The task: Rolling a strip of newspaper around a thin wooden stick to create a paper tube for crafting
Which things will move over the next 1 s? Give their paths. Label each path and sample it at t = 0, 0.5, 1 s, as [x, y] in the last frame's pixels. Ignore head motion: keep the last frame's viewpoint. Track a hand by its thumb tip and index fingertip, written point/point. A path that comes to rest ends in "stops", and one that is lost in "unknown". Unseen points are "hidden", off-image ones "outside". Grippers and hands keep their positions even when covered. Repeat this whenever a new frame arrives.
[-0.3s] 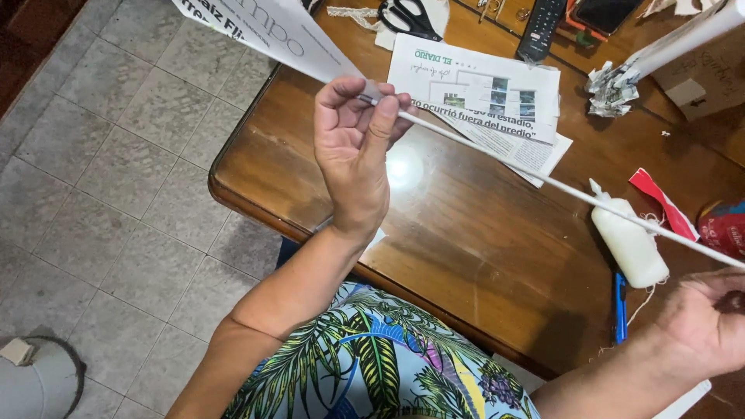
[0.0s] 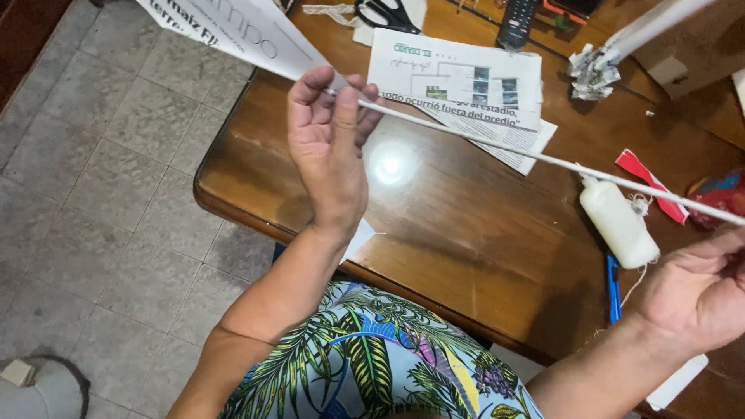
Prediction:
left hand: [347, 95]/[329, 74] [350, 95]/[323, 85] [358, 107]/[333, 96]

